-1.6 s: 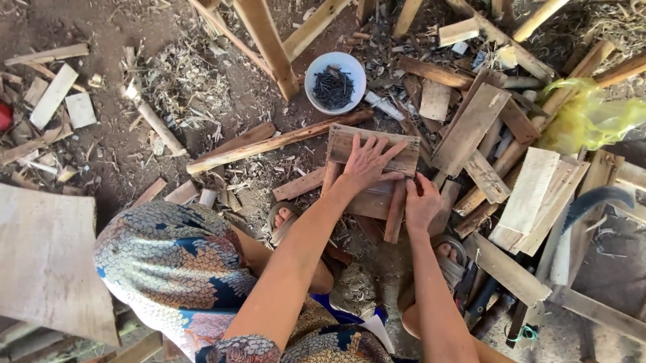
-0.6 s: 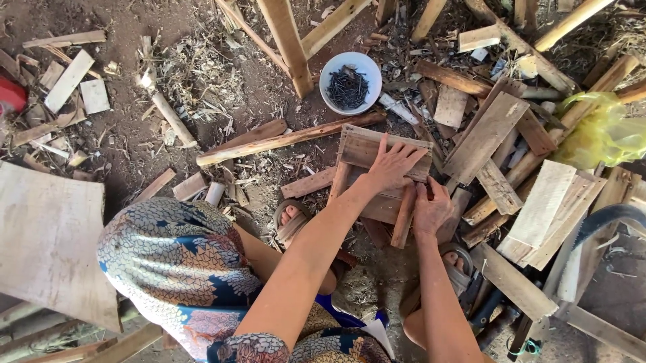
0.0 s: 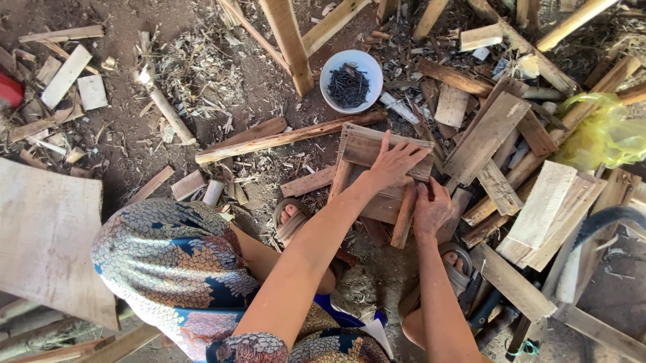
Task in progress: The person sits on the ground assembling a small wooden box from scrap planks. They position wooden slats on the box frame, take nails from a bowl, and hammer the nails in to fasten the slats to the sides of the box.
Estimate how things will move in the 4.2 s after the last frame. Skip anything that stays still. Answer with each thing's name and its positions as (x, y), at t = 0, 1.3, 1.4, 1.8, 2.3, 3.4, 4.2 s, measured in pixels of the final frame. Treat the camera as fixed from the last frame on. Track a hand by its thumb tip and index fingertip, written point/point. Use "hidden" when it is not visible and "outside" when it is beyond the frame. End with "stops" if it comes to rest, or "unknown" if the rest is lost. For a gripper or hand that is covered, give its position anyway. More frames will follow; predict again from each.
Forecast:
left hand: (411, 180)/(427, 150) (393, 181)/(414, 142) (378, 178)/(393, 133) (355, 171)/(358, 138) (353, 167)/(355, 136) (356, 168)/(352, 130) (356, 171)/(352, 126)

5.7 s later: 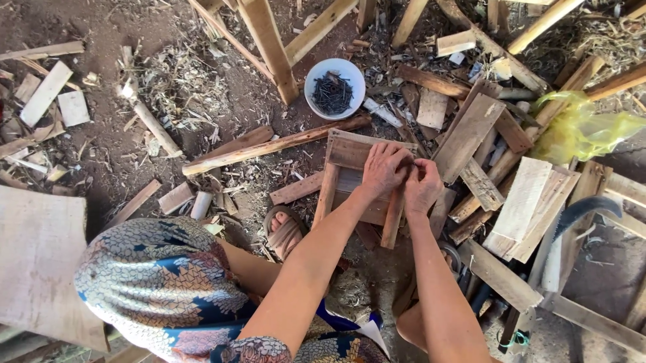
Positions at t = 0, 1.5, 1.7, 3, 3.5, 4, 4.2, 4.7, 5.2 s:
claw hammer: hidden hidden hidden (541, 291) (567, 271) (604, 252) outside (495, 221) (445, 210)
curved machete: (556, 242) (556, 242) (564, 260) (585, 242) hidden hidden hidden hidden hidden
right hand: (416, 165)/(416, 164) (415, 345)/(420, 334) (419, 304)/(423, 295) (505, 315)/(507, 318) (445, 276)/(450, 266) (574, 288)/(575, 286) outside (484, 252)/(486, 251) (442, 232)/(445, 241)

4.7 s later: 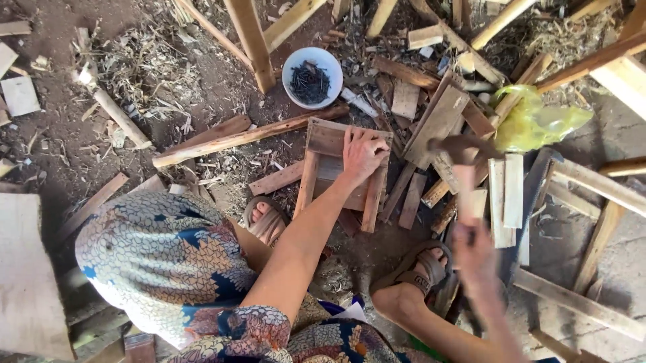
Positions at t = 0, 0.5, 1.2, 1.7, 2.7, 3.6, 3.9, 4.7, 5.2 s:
claw hammer: (466, 197) (421, 190) (426, 196) (429, 197) (425, 198) (424, 190) (418, 193) (440, 195) (435, 196)
left hand: (388, 152)/(385, 148) (386, 151)/(383, 148) (388, 151)/(383, 148) (386, 150)/(386, 148) (386, 151)/(387, 148) (387, 153)/(386, 150) (387, 154)/(386, 151) (375, 146)/(378, 137) (374, 146)/(376, 139)
right hand: (458, 225)/(458, 225) (419, 210)/(421, 219) (417, 213)/(422, 216) (423, 214)/(425, 219) (419, 217)/(423, 224) (418, 211)/(420, 214) (411, 211)/(414, 217) (422, 215)/(428, 214) (418, 213)/(421, 214)

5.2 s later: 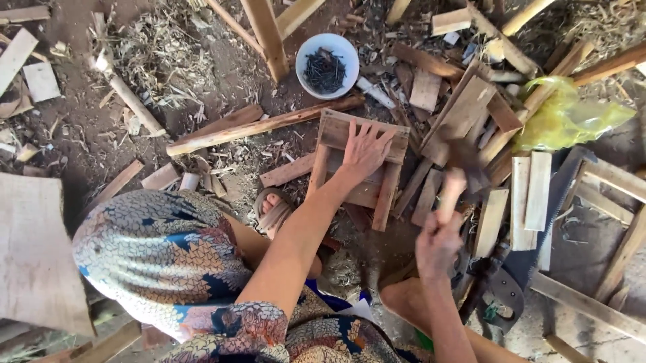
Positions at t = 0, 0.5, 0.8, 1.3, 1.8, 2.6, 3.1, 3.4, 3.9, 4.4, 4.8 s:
claw hammer: (450, 197) (427, 193) (465, 199) (463, 199) (446, 195) (459, 196) (437, 194) (451, 193) (427, 197) stops
right hand: (431, 214)/(434, 215) (425, 214)/(429, 221) (436, 217)/(443, 220) (447, 213)/(445, 222) (432, 212)/(438, 215) (435, 208)/(441, 215) (423, 209)/(431, 218) (429, 209)/(434, 220) (424, 211)/(425, 225) (417, 211)/(418, 230) (419, 208)/(420, 228)

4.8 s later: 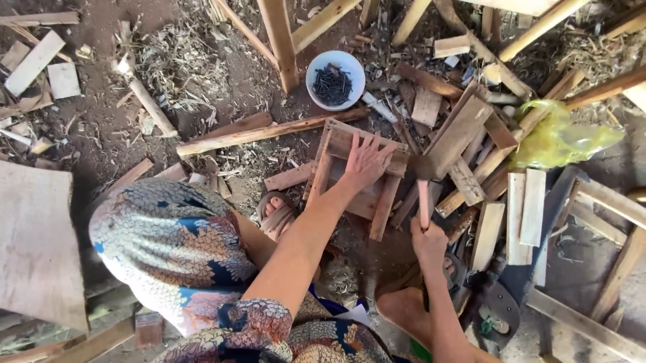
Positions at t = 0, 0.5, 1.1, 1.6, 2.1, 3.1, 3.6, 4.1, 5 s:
claw hammer: (424, 205) (454, 216) (446, 235) stops
left hand: (390, 155)/(390, 148) (367, 162)/(385, 137) (333, 181)/(313, 158) (331, 180)/(316, 163) (331, 178)/(317, 153) stops
right hand: (420, 218)/(421, 238) (445, 230)/(455, 233) (383, 210)/(405, 195) (372, 216)/(390, 204) (378, 216)/(395, 205) stops

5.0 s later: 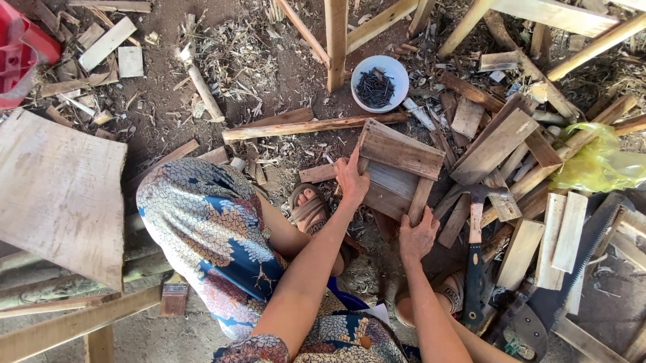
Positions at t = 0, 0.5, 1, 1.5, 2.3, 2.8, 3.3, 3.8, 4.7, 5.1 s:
left hand: (365, 174)/(358, 147) (366, 174)/(357, 148) (346, 164)/(337, 156) (359, 199)/(347, 174) (362, 192)/(346, 167) (375, 141)/(374, 131) (376, 160)/(378, 134) (369, 164)/(377, 134) stops
right hand: (406, 217)/(426, 208) (410, 214)/(429, 208) (449, 213)/(445, 211) (409, 210)/(431, 201) stops

